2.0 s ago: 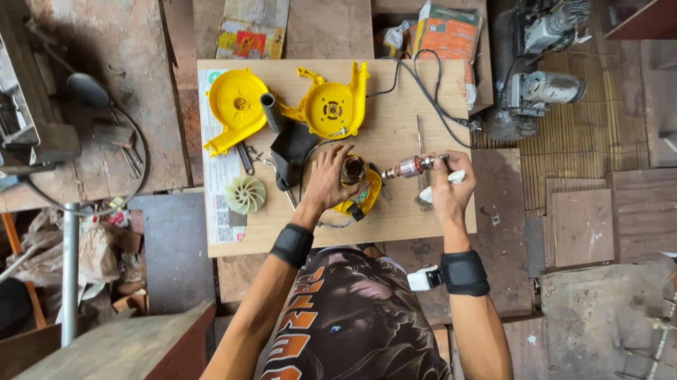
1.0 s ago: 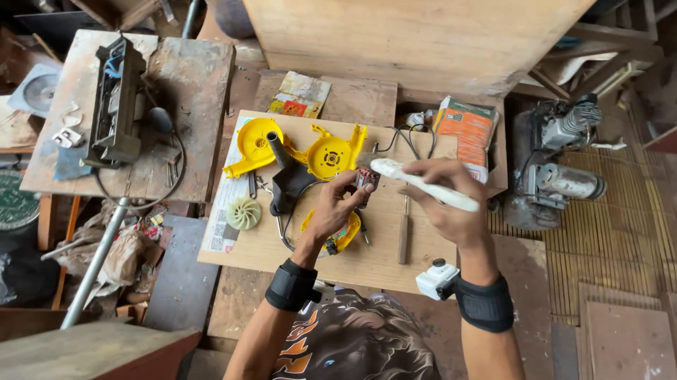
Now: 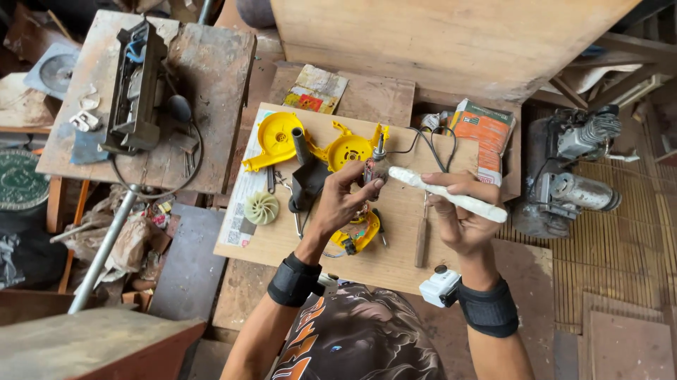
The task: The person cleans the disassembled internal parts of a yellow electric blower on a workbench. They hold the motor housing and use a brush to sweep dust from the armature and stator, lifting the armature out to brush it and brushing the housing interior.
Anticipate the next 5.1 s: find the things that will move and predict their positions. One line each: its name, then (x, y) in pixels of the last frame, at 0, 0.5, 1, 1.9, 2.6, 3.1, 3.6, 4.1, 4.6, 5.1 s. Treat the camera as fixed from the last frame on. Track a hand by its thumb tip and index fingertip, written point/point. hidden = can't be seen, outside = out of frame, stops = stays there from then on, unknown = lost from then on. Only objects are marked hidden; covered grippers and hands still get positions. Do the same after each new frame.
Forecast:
motor armature with copper windings: (371, 171) (356, 163) (358, 155) (351, 143) (357, 139) (343, 157) (352, 155) (361, 152) (376, 153) (360, 154)
white-handled paintbrush: (439, 191) (398, 201) (426, 182) (426, 194) (421, 174) (439, 176) (421, 179) (360, 197) (385, 196) (404, 187)
left hand: (382, 185)/(376, 182) (363, 180)/(358, 154) (349, 159)/(368, 157) (337, 145)/(363, 136) (349, 152)/(359, 125) (351, 167)/(341, 152) (346, 154)/(361, 153) (356, 153)/(368, 149) (382, 166)/(376, 143) (364, 163)/(353, 148)
right hand: (439, 196)/(460, 184) (389, 201)/(408, 194) (431, 188)/(455, 178) (425, 202)/(449, 183) (418, 163)/(423, 165) (435, 166)/(435, 160) (413, 171)/(420, 167) (356, 199)/(354, 180) (373, 194)/(373, 188) (397, 187)/(404, 188)

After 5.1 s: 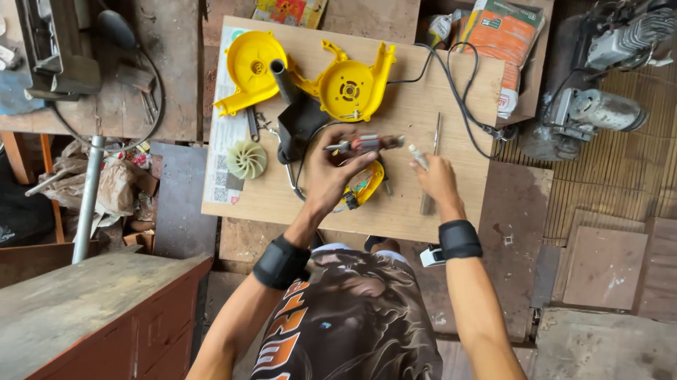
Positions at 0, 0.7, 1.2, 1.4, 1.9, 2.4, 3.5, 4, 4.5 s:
motor armature with copper windings: (366, 144) (353, 152) (353, 173) (343, 183) (329, 185) (328, 183) (326, 209) (330, 233) (333, 241)
white-handled paintbrush: (419, 158) (465, 153) (431, 235) (411, 225) (372, 236) (391, 251) (397, 281) (427, 264) (450, 268)
left hand: (371, 159)/(356, 132) (354, 165)/(348, 136) (357, 194)/(357, 153) (340, 202)/(342, 162) (327, 201)/(333, 169) (326, 201)/(333, 172) (329, 231)/(319, 188) (334, 255)/(324, 207) (363, 251)/(341, 223)
right hand: (411, 159)/(418, 157) (457, 158)/(458, 160) (409, 244)/(446, 224) (373, 230)/(400, 216) (337, 246)/(360, 221) (355, 248)/(379, 237) (370, 278)/(385, 270) (404, 262)/(421, 252) (415, 274)/(444, 262)

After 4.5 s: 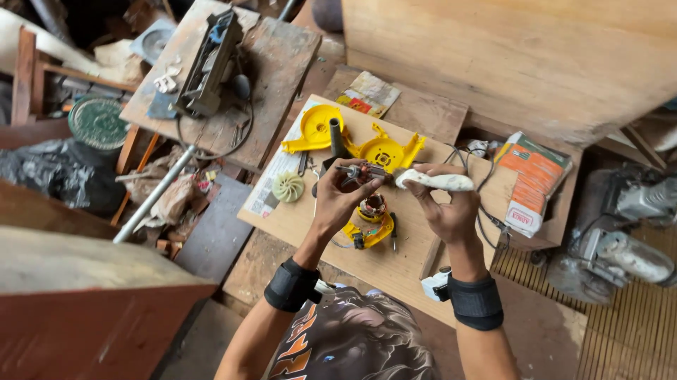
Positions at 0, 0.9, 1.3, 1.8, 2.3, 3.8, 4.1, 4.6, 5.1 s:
motor armature with copper windings: (359, 173) (362, 175) (333, 164) (313, 159) (305, 154) (243, 130) (240, 129) (244, 134) (229, 134)
white-handled paintbrush: (432, 182) (424, 203) (392, 199) (365, 186) (358, 173) (278, 117) (280, 117) (270, 113) (264, 121)
left hand: (377, 183)/(367, 165) (377, 174)/(363, 172) (342, 164)/(332, 163) (323, 162)/(310, 160) (313, 159)/(301, 153) (248, 137)/(238, 124) (246, 135)/(235, 125) (250, 140)/(239, 129) (234, 136)/(224, 132)
right hand: (408, 185)/(428, 175) (405, 192)/(425, 188) (377, 195)/(389, 189) (349, 177)/(355, 169) (341, 165)/(351, 155) (266, 122)/(269, 111) (268, 119)/(272, 109) (260, 116)/(261, 104) (253, 123)/(256, 112)

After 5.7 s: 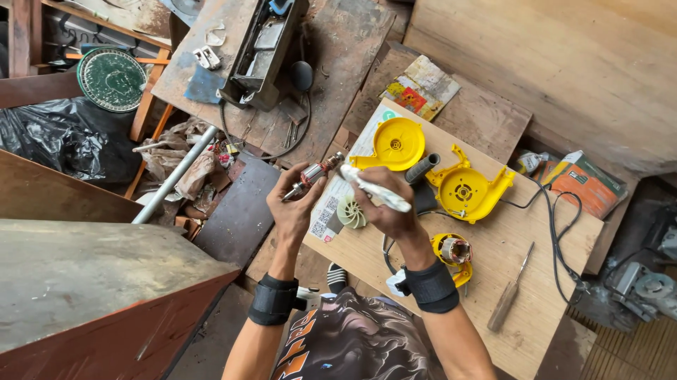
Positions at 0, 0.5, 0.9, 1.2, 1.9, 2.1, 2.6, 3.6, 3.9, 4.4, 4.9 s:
motor armature with copper windings: (312, 175) (302, 173) (280, 163) (251, 149) (196, 113) (196, 110) (206, 103) (394, 187) (426, 218) (443, 255) (452, 272)
white-handled paintbrush: (373, 188) (366, 183) (340, 164) (295, 145) (237, 98) (241, 95) (248, 91) (444, 216) (492, 248) (516, 296) (534, 346)
left hand: (322, 182)/(308, 164) (314, 180)/(299, 161) (289, 168)/(274, 154) (259, 153)/(247, 141) (204, 116)/(191, 108) (206, 111)/(194, 105) (215, 104)/(204, 95) (399, 198)/(396, 164) (423, 231)/(418, 192) (447, 272)/(458, 222) (456, 296)/(466, 265)
right hand: (351, 188)/(358, 177) (350, 179)/(359, 167) (327, 165)/(332, 152) (284, 149)/(287, 132) (226, 104)/(221, 88) (233, 100)/(229, 86) (238, 90)/(239, 76) (439, 208)/(451, 197) (482, 241)/(495, 231) (496, 289)/(505, 286) (505, 322)/(537, 330)

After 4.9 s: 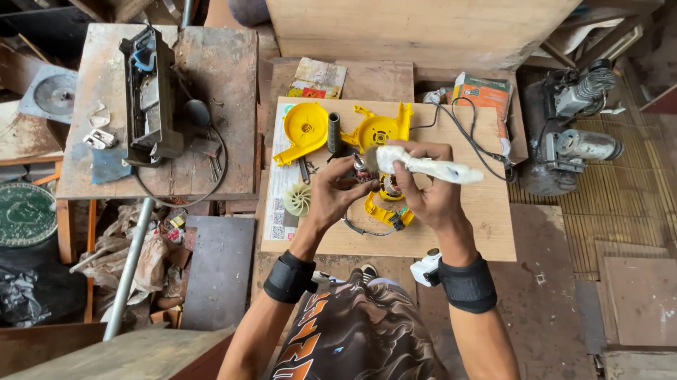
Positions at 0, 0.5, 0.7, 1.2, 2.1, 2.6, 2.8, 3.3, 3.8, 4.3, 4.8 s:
motor armature with copper windings: (363, 171) (386, 176) (396, 172) (433, 170) (457, 169) (448, 159) (439, 156) (423, 145) (421, 145) (418, 145) (416, 147)
white-handled paintbrush: (422, 166) (444, 212) (436, 211) (513, 179) (521, 158) (519, 168) (502, 159) (488, 147) (480, 160) (482, 158) (477, 156)
left hand: (376, 186)/(369, 160) (391, 192)/(392, 163) (407, 189)/(403, 160) (443, 177)/(439, 154) (466, 181)/(457, 155) (460, 165)/(447, 150) (451, 160)/(438, 146) (436, 150)/(425, 133) (433, 152)/(423, 133) (431, 151)/(419, 132) (427, 150)/(411, 135)
right hand: (395, 164)/(415, 152) (420, 187)/(426, 186) (418, 198)/(432, 193) (494, 174)/(506, 164) (499, 161)/(512, 150) (497, 166)/(509, 155) (485, 156)/(497, 144) (468, 144)/(480, 135) (465, 153)/(477, 144) (461, 154)/(475, 142) (449, 153)/(472, 141)

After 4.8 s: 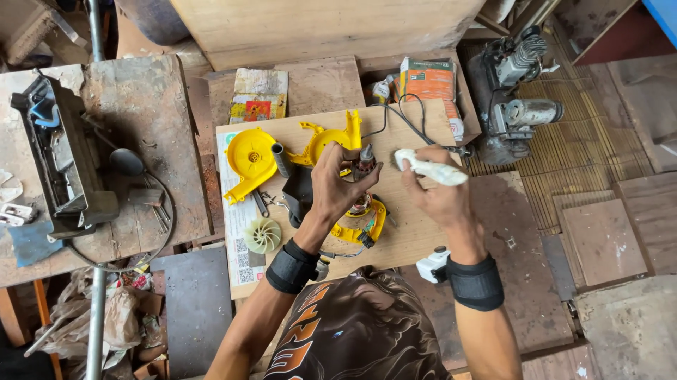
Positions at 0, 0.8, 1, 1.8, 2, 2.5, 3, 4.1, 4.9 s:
motor armature with copper windings: (365, 167) (363, 165) (360, 166) (373, 165) (371, 167) (367, 168) (371, 172) (406, 190) (403, 193)
white-handled paintbrush: (427, 168) (419, 174) (401, 190) (453, 182) (445, 194) (426, 182) (422, 161) (432, 175) (419, 190)
left hand: (377, 167)/(356, 155) (375, 170)/(359, 154) (375, 177)/(359, 153) (382, 181)/(371, 150) (381, 181)/(372, 148) (377, 177)/(363, 155) (381, 184)/(371, 155) (419, 185)/(400, 173) (385, 193)/(381, 195)
right hand: (399, 169)/(419, 153) (405, 165)/(409, 156) (389, 181)/(389, 169) (421, 172)/(441, 161) (414, 181)/(440, 172) (395, 170)/(420, 169) (395, 146)/(415, 150) (438, 180)/(434, 177) (422, 193)/(421, 191)

